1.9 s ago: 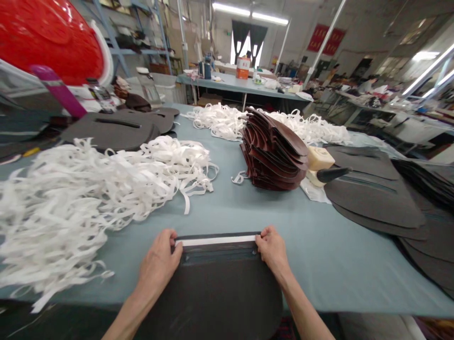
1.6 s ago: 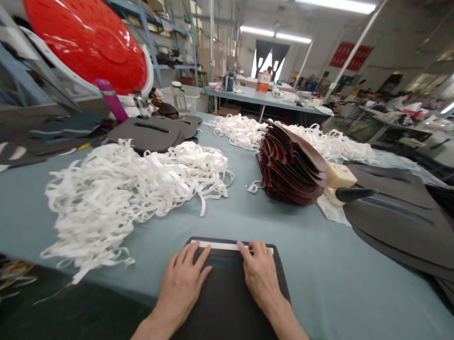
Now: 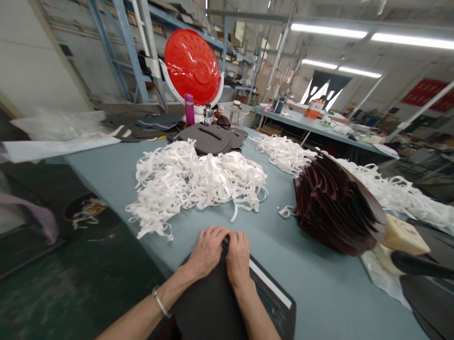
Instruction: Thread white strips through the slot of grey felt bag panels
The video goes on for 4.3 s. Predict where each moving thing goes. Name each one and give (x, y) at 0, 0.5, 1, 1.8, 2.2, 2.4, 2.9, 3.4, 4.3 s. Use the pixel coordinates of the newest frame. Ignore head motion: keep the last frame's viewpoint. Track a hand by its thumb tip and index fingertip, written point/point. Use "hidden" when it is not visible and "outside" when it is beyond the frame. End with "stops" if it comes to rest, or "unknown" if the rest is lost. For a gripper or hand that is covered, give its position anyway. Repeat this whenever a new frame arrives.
grey felt bag panel: (220, 302) (228, 313) (221, 309) (228, 312) stops
white strip: hidden hidden hidden (163, 240) (237, 264) (227, 276) (241, 300) (237, 295) (245, 287)
left hand: (219, 243)/(233, 231) (221, 244)/(233, 237) (222, 245)/(233, 241) (153, 234)/(164, 225) (164, 227)/(170, 210) (225, 271)/(231, 265) (221, 276)/(226, 271) (213, 266)/(224, 252) (220, 253)/(216, 258)
right hand: (233, 241)/(227, 238) (275, 300)/(262, 283) (257, 286)/(252, 273) (174, 247)/(170, 254) (240, 276)/(242, 291) (234, 287)/(232, 301) (265, 321)/(260, 330) (262, 323)/(258, 328) (272, 320)/(270, 331)

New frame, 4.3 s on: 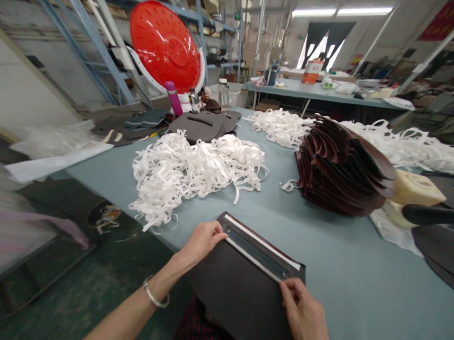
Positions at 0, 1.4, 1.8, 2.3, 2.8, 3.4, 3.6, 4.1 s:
grey felt bag panel: (241, 285) (241, 285) (241, 285) (241, 285) (236, 277) (230, 280) (235, 273) (232, 267)
white strip: (253, 259) (255, 255) (255, 255) (253, 255) (250, 253) (244, 246) (244, 242) (257, 258)
left hand: (225, 233)/(222, 238) (229, 257)/(236, 240) (232, 262)/(239, 241) (243, 270)/(247, 247) (261, 288)/(269, 265) (218, 223)/(216, 208) (218, 219)/(216, 208) (219, 234)/(225, 222)
right hand: (282, 282)/(281, 292) (291, 281)/(289, 290) (291, 285)/(290, 292) (292, 286)/(289, 290) (288, 287)/(280, 283) (263, 261)/(261, 255) (264, 260)/(263, 260) (235, 231)/(227, 229)

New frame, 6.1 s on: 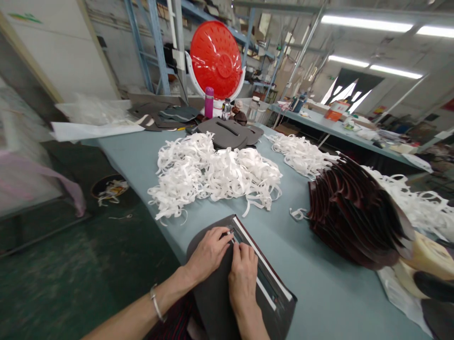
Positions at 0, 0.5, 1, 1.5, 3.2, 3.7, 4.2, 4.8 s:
grey felt bag panel: (227, 285) (229, 287) (232, 292) (238, 293) (280, 287) (277, 278) (277, 278) (272, 270)
white strip: (258, 282) (245, 261) (250, 263) (259, 269) (276, 282) stops
white strip: hidden hidden hidden hidden hidden hidden (212, 234) (269, 269)
left hand: (226, 244)/(236, 237) (226, 248)/(237, 240) (228, 252)/(239, 246) (238, 268)/(249, 260) (268, 280)/(274, 278) (179, 217)/(195, 208) (176, 209)/(188, 197) (238, 248)/(246, 240)
right hand: (238, 257)/(233, 244) (252, 279)/(244, 263) (255, 286)/(250, 270) (274, 320)/(267, 304) unknown

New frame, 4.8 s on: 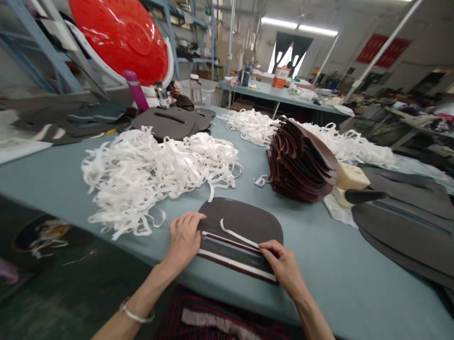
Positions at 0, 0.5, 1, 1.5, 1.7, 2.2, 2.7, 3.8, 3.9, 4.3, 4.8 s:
white strip: (238, 236) (240, 258) (229, 255) (230, 254) (230, 254) (230, 253) (230, 253) (220, 245) (218, 245) (236, 257) (227, 253)
left hand: (205, 232)/(211, 221) (218, 249)/(218, 257) (196, 241)/(197, 246) (198, 240)/(197, 244) (198, 240)/(197, 244) (200, 244)/(203, 243) (209, 265)/(215, 247) (198, 240)/(201, 236) (197, 240)/(201, 236) (196, 242)/(203, 231) (198, 241)/(205, 234)
right hand: (261, 249)/(257, 251) (267, 261)/(263, 265) (261, 266)/(260, 272) (261, 265)/(262, 274) (262, 265)/(262, 273) (265, 265)/(265, 274) (267, 267)/(266, 272) (245, 249)/(244, 253) (238, 247)/(238, 251) (208, 237)/(200, 236) (255, 278)/(245, 264)

